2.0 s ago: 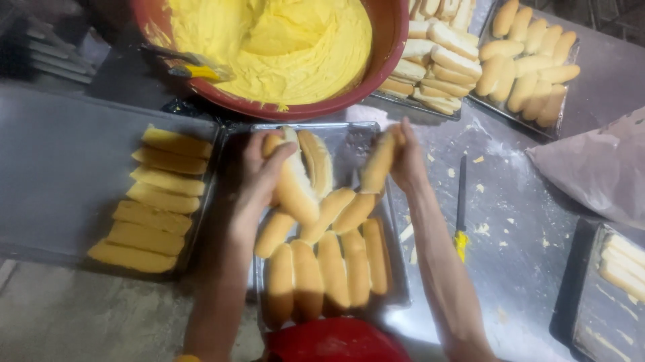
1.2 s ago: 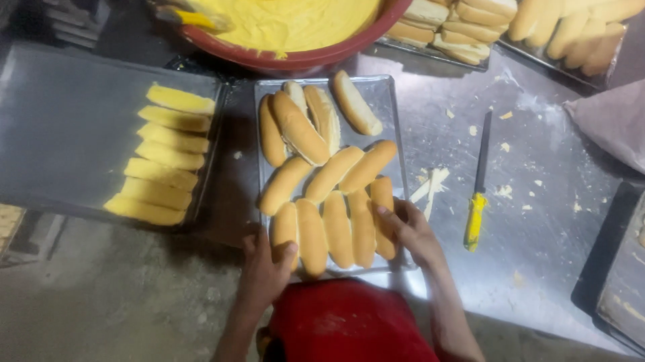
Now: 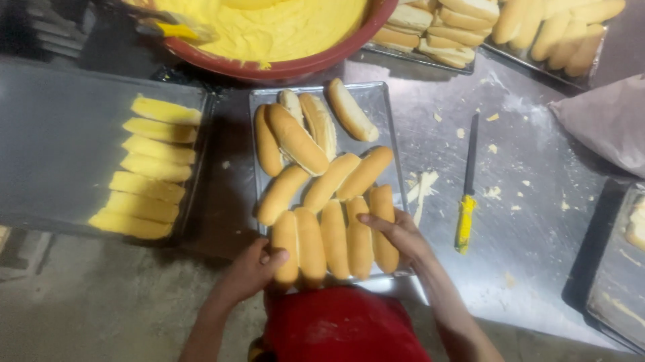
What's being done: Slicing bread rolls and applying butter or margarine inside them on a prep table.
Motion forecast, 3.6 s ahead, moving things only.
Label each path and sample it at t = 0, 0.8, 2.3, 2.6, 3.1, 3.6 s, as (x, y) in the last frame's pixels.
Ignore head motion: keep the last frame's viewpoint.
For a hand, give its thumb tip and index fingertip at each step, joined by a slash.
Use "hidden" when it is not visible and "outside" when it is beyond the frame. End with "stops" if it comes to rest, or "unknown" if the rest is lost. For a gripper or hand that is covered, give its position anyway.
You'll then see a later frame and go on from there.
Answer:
row of five bread rolls: (335, 239) (411, 238) (391, 211) (363, 193) (352, 195) (379, 196)
left hand: (287, 254)/(280, 248) (393, 248)/(404, 216) (387, 230)/(394, 201) (343, 168)/(343, 151) (359, 192)/(354, 153) (369, 206)/(339, 138)
right hand: (368, 221)/(373, 212) (416, 251)/(425, 215) (402, 247)/(422, 196) (399, 205)/(404, 183) (383, 192)/(390, 174) (418, 187)/(428, 171)

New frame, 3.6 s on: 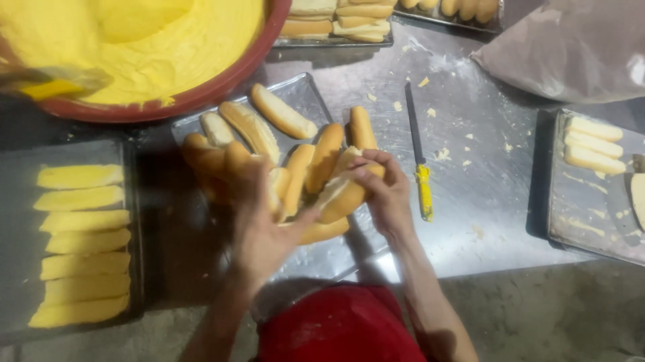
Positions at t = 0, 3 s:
left hand: (315, 210)/(260, 154) (335, 217)/(341, 192)
right hand: (357, 173)/(363, 153) (400, 210)/(391, 187)

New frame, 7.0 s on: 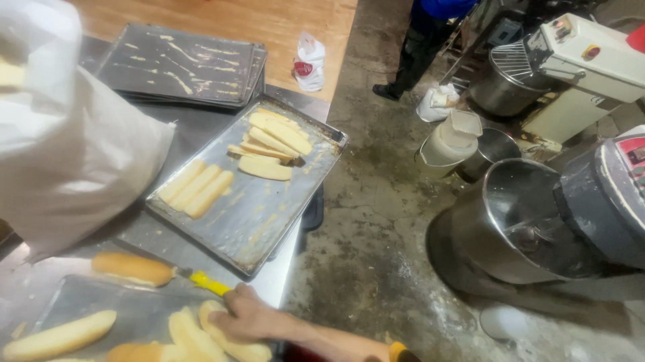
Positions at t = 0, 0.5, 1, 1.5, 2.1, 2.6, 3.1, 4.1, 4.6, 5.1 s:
metal baking tray: (141, 327) (125, 336) (138, 349) (160, 358) stops
slit bread roll: (61, 336) (61, 336) (61, 336) (61, 336) (59, 316) outside outside outside outside outside
slit bread roll: hidden (135, 349) (135, 349) (135, 349) (135, 349) (135, 349) (135, 349) (135, 349) outside outside
slit bread roll: hidden hidden hidden hidden hidden (131, 347) (131, 347) (131, 347) (126, 346) (104, 361)
right hand: (212, 318)/(229, 310) (222, 303)/(233, 286) (204, 306)/(205, 284) (219, 272)/(216, 260) (109, 309)/(85, 282) (88, 332)/(53, 338) outside outside outside/(97, 338) outside

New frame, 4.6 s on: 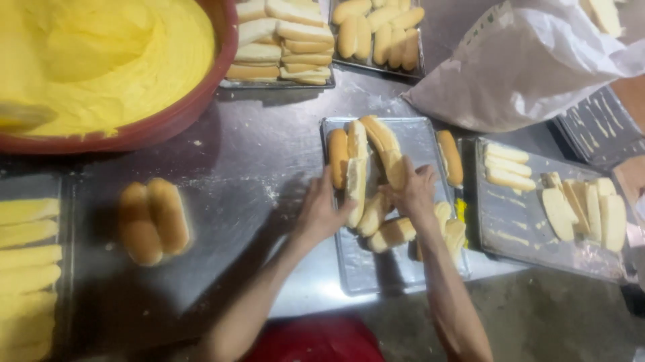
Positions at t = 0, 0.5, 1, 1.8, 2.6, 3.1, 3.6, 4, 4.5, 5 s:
slit bread roll: (355, 191) (284, 187) (80, 219) (110, 226) (121, 215) (121, 215) hidden hidden hidden hidden
slit bread roll: (397, 173) (417, 169) (236, 183) (189, 205) (218, 193) stops
golden bread roll: (338, 157) (338, 157) (338, 157) (338, 157) (342, 148) (231, 170) (222, 183) (229, 193) (261, 191) (255, 196)
slit bread roll: (380, 136) (380, 136) (380, 136) (380, 136) (399, 129) (334, 150) (130, 212) (96, 224) (84, 224) (125, 210)
left hand: (355, 203)/(322, 163) (294, 188)/(275, 168) (93, 236)/(43, 226) (118, 243)/(88, 230) (352, 153)/(329, 136) (246, 181)/(223, 165) (157, 230)/(112, 213) (112, 240)/(71, 231) (111, 241)/(80, 226) (131, 230)/(116, 229)
right hand: (381, 186)/(406, 154) (429, 167)/(406, 162) (235, 178)/(237, 161) (192, 214)/(196, 185) (394, 137)/(397, 130) (334, 140)/(333, 129) (216, 195)/(216, 167) (223, 198)/(235, 168) (257, 203)/(271, 170) (257, 204)/(270, 167)

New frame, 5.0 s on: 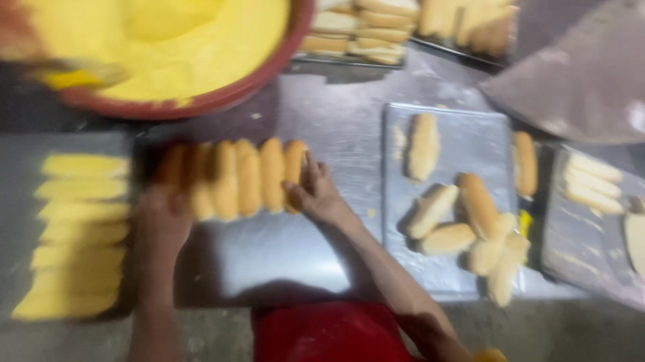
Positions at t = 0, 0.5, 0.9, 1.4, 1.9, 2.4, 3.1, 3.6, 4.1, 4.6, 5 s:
slit bread roll: (173, 173) (185, 186) (185, 186) hidden hidden hidden hidden hidden hidden hidden hidden
slit bread roll: (423, 147) (419, 141) (369, 147) (153, 178) (173, 183) (198, 189) stops
golden bread roll: (479, 205) (469, 194) (494, 178) (212, 184) (222, 184) stops
slit bread roll: (432, 210) (432, 210) (432, 210) (432, 210) (432, 210) (439, 206) (224, 154) (239, 176) (242, 163) (256, 182) (256, 182)
slit bread roll: (506, 269) (506, 269) (506, 269) (506, 269) (506, 269) (512, 252) (545, 208) (303, 170) (270, 172) (283, 179) (283, 179)
slit bread roll: (447, 238) (447, 238) (447, 238) (447, 238) (447, 238) (447, 238) (447, 238) (447, 238) (447, 238) (459, 233) (404, 207)
slit bread roll: (490, 246) (490, 246) (490, 246) (490, 246) (490, 246) (490, 246) (490, 246) (490, 246) (490, 246) (478, 227) (472, 201)
left hand: (178, 193)/(164, 190) (437, 154)/(407, 114) (370, 145)/(373, 140) (162, 178)/(135, 176) (234, 183)/(210, 164) (454, 212)/(441, 181) (246, 170)/(211, 139) (249, 182)/(219, 144) (253, 176)/(238, 157) (464, 265)/(456, 217) (403, 213)/(406, 193)
right hand: (297, 184)/(314, 149) (461, 200)/(478, 180) (499, 177)/(488, 169) (204, 186)/(223, 150) (294, 184)/(303, 152) (487, 266)/(522, 242) (529, 221)/(530, 202) (316, 159)/(311, 151) (284, 172)/(299, 151) (468, 243)/(485, 230) (471, 208)/(469, 189)

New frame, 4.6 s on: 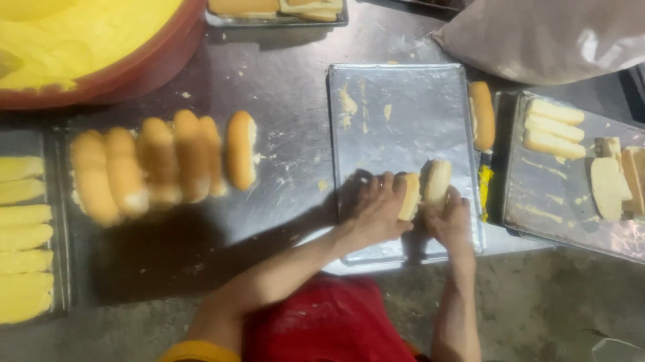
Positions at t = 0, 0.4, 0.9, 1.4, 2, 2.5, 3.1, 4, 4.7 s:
slit bread roll: (407, 197) (347, 175) (116, 250) (88, 210) (94, 204) (78, 201) (83, 184) hidden (114, 184)
slit bread roll: (436, 189) (421, 163) (246, 139) (237, 133) (259, 131) (252, 128) (251, 146) stops
golden bread roll: (483, 116) (483, 116) (483, 116) (483, 116) (483, 116) (483, 116) (483, 116) (483, 116) (423, 118)
left hand: (405, 229)/(398, 180) (334, 181)/(343, 160) (123, 272)/(106, 236) (76, 231)/(70, 195) (68, 225)/(67, 189) (37, 220)/(47, 185) (121, 171)/(59, 147) (406, 235)/(382, 200) (296, 245)/(289, 231)
right hand: (425, 207)/(443, 192) (413, 170)/(415, 149) (237, 152)/(242, 127) (224, 148)/(246, 117) (233, 150)/(258, 117) (243, 143)/(248, 116) (289, 152)/(303, 128) (507, 170)/(542, 158) (426, 127)/(420, 124)

